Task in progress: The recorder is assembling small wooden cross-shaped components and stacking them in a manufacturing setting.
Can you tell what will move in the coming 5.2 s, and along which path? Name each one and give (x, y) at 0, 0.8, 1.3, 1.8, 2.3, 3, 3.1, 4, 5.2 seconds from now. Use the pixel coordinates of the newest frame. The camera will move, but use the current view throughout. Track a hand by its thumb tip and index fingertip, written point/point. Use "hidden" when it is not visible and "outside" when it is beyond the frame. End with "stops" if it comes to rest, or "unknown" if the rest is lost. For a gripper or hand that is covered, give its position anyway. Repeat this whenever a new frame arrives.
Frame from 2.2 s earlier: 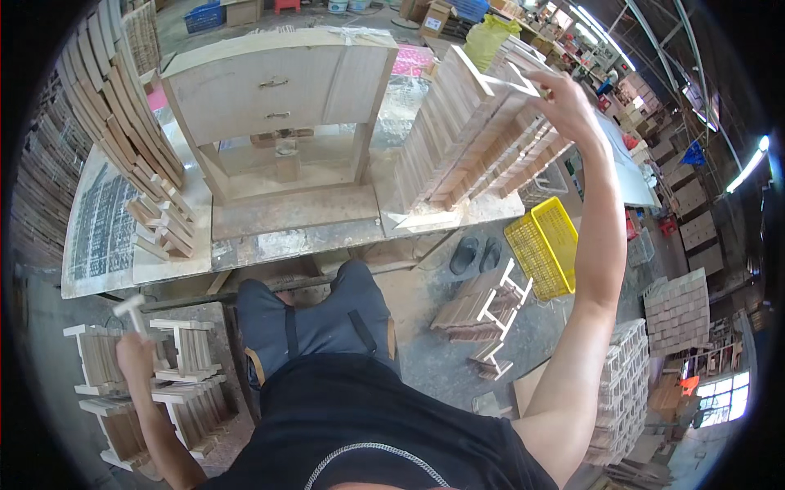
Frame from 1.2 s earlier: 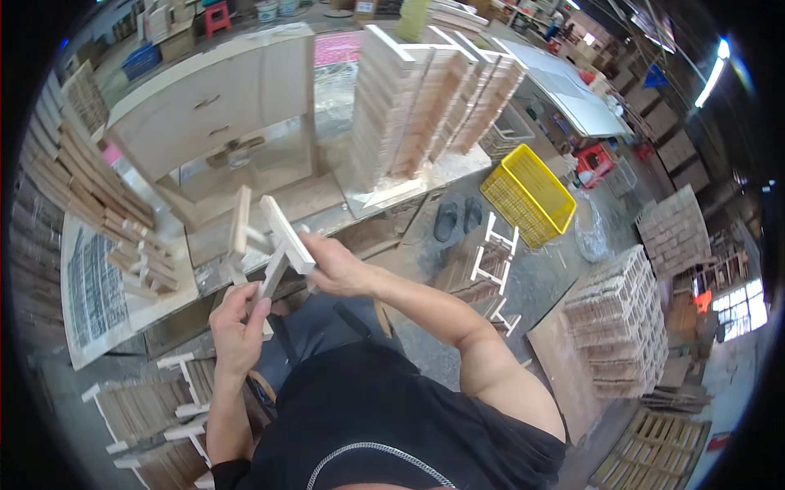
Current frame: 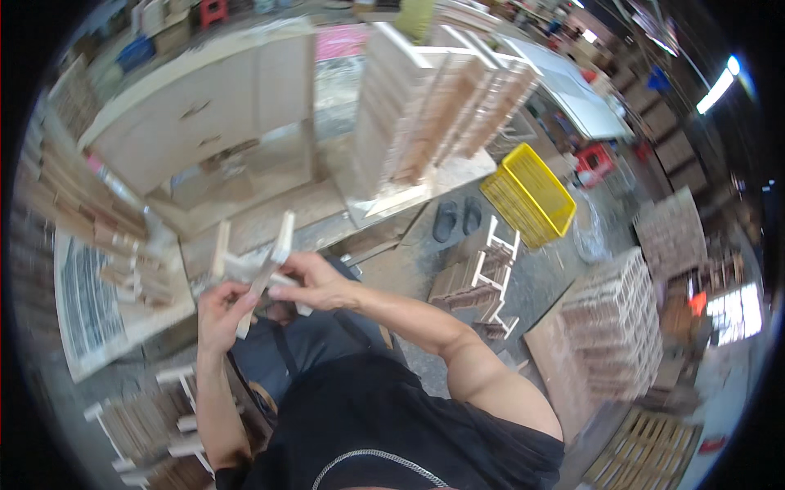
H-shaped wooden piece: (266, 273) (272, 282) (263, 303) (292, 305) (269, 303) (235, 306) (237, 306) (268, 307) (252, 276)
H-shaped wooden piece: (243, 269) (249, 284) (239, 310) (271, 303) (247, 306) (223, 305) (224, 305) (250, 310) (254, 273)
left hand: (253, 296)/(253, 291) (272, 306)/(265, 290) (268, 330)/(258, 312) (289, 339)/(257, 303) (270, 334)/(254, 309) (236, 325)/(230, 316) (234, 322)/(229, 315) (269, 340)/(252, 318) (229, 295)/(249, 282)
right hand: (271, 289)/(262, 272) (267, 298)/(267, 297) (263, 326)/(265, 315) (297, 333)/(285, 308) (268, 328)/(263, 308) (247, 317)/(239, 310) (251, 320)/(238, 310) (274, 335)/(266, 315) (268, 290)/(268, 274)

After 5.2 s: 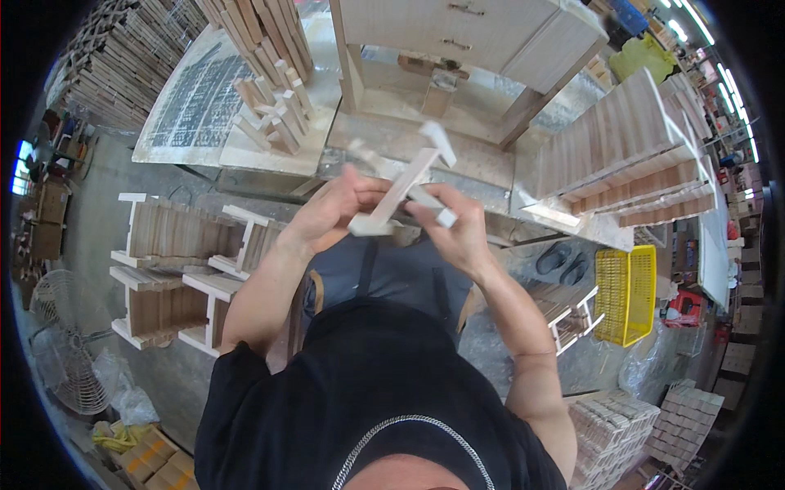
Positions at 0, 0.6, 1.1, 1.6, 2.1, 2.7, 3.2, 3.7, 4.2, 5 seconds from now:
H-shaped wooden piece: (402, 186) (432, 94) (428, 82) (429, 85) (428, 86) (423, 85) (422, 86) (424, 81) (423, 81) (365, 153)
H-shaped wooden piece: (407, 185) (453, 103) (460, 93) (462, 96) (461, 96) (457, 95) (454, 98) (455, 91) (456, 93) (350, 148)
left hand: (370, 188)/(392, 190) (422, 113)/(409, 110) (427, 90)/(414, 86) (427, 96)/(417, 93) (427, 94)/(416, 90) (422, 93)/(412, 89) (423, 94)/(414, 89) (424, 91)/(414, 84) (421, 90)/(414, 81) (311, 135)/(326, 152)
right hand: (411, 209)/(419, 195) (452, 114)/(462, 106) (453, 100)/(467, 106) (455, 100)/(465, 108) (454, 98)/(466, 104) (453, 106)/(468, 112) (450, 109)/(464, 116) (451, 105)/(466, 110) (449, 103)/(467, 110) (428, 172)/(405, 156)

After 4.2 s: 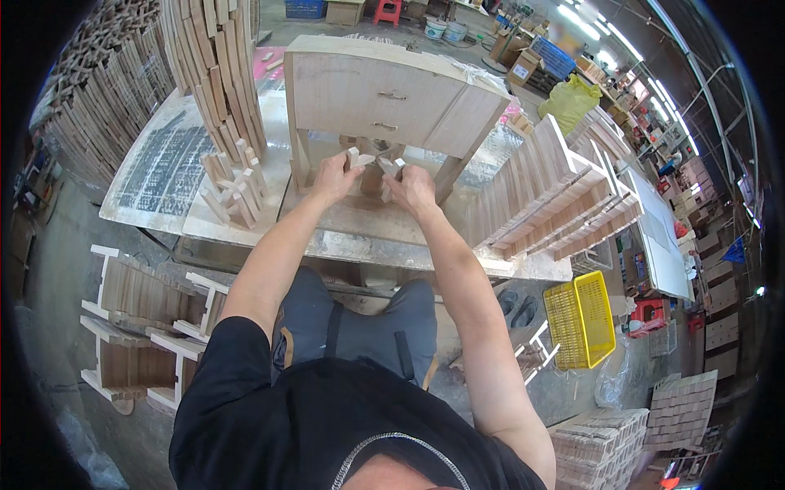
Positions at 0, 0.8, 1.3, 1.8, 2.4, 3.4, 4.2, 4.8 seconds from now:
H-shaped wooden piece: (362, 159) (314, 226) (225, 164) (239, 177) hidden hidden hidden hidden
H-shaped wooden piece: (390, 168) (301, 222) (231, 152) (250, 174) hidden hidden hidden hidden
H-shaped wooden piece: hidden hidden hidden hidden hidden (161, 343) (234, 257) (348, 270)
H-shaped wooden piece: hidden hidden hidden hidden hidden (585, 165) (588, 146) (348, 272)
left hand: (360, 168)/(355, 160) (269, 210)/(281, 225) (236, 206)/(209, 187) (235, 216)/(217, 192) (241, 213)/(216, 194) (172, 357)/(174, 346) (237, 282)/(233, 263) (329, 296)/(324, 277)
right hand: (385, 178)/(401, 183) (366, 239)/(346, 226) (256, 142)/(263, 140) (263, 163)/(274, 168) (265, 157)/(277, 169) (407, 247)/(405, 228) (588, 175)/(593, 169) (365, 285)/(361, 283)

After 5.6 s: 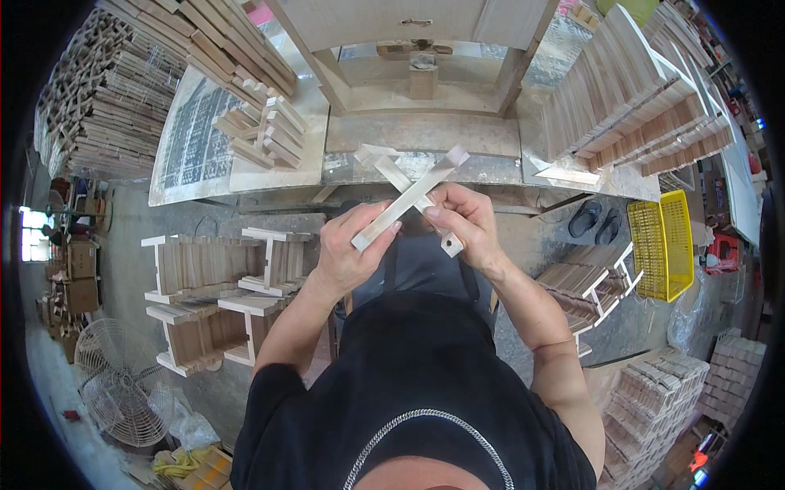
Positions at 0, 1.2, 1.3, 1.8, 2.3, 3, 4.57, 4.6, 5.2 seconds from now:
H-shaped wooden piece: (408, 198) (415, 73) (412, 66) (407, 71) (407, 71) (404, 129) (265, 111) (265, 111) (273, 114)
H-shaped wooden piece: (412, 194) (441, 77) (445, 69) (442, 75) (443, 72) (405, 113) (263, 106) (263, 106) (275, 110)
left hand: (395, 224)/(392, 204) (414, 84)/(404, 84) (416, 75)/(405, 73) (411, 78)/(402, 71) (413, 80)/(403, 75) (386, 126)/(379, 128) (280, 150)/(254, 142) (280, 150)/(254, 142) (288, 155)/(255, 141)
right hand: (433, 212)/(425, 208) (437, 89)/(453, 92) (440, 80)/(456, 82) (437, 88)/(452, 88) (437, 85)/(450, 87) (469, 144)/(463, 131) (276, 78)/(286, 72) (275, 80)/(286, 73) (291, 87)/(304, 82)

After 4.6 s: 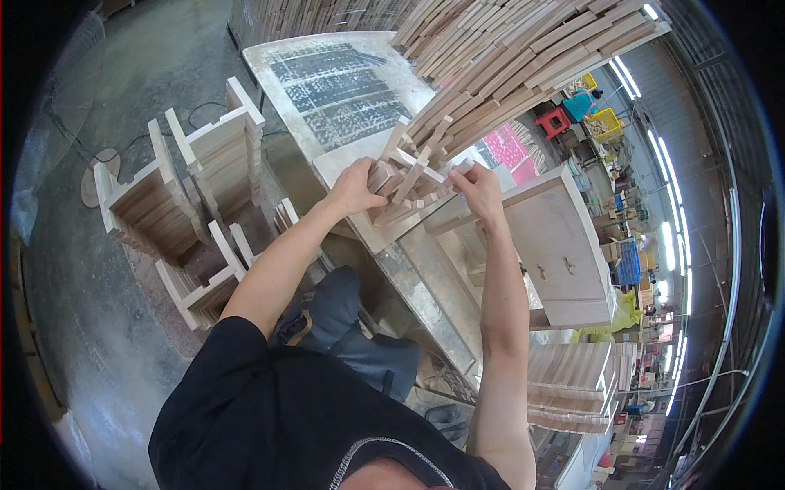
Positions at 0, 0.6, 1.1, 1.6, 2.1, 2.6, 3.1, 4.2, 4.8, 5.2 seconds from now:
short stack of nested wooden crosses: (400, 187) (400, 187) (406, 184) (409, 179) (404, 177) (400, 168) (381, 46) hidden hidden outside
left hand: (384, 199)/(375, 165) (387, 211)/(376, 166) (395, 208)/(374, 165) (387, 205)/(378, 160) (380, 206)/(371, 165) (373, 195)/(359, 159) (325, 95)/(329, 69) unknown
right hand: (451, 174)/(455, 178) (444, 186)/(448, 191) (448, 180)/(445, 197) (450, 176)/(442, 190) (440, 175)/(438, 184) (420, 280)/(439, 264) (492, 318)/(524, 293) (578, 26)/(610, 49) (583, 30)/(614, 50) (581, 33)/(610, 54)

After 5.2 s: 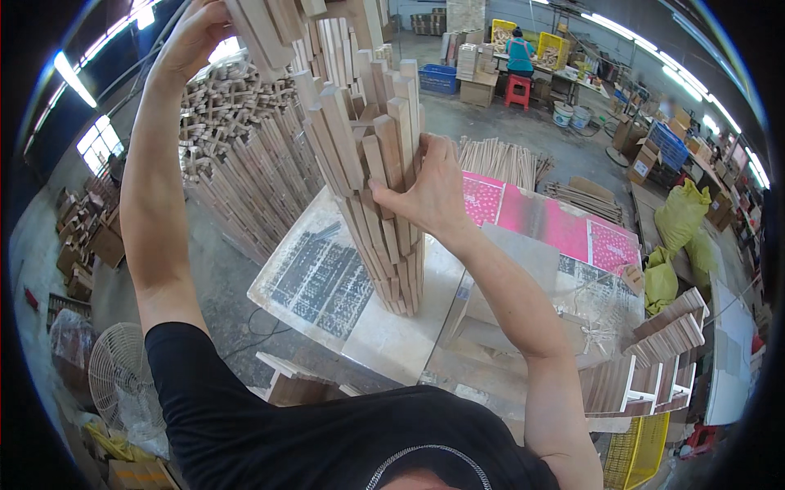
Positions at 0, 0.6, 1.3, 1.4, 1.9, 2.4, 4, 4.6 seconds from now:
short stack of nested wooden crosses: (307, 18) (361, 41) hidden hidden hidden hidden hidden (372, 42)
left hand: (213, 9)/outside (258, 19)/(299, 3) unknown
right hand: (376, 185)/(424, 142) (382, 186)/(429, 146) (378, 192)/(425, 146) (377, 193)/(426, 147) (373, 196)/(423, 149) (373, 196)/(422, 144) (400, 190)/(436, 144) (397, 168)/(451, 110)

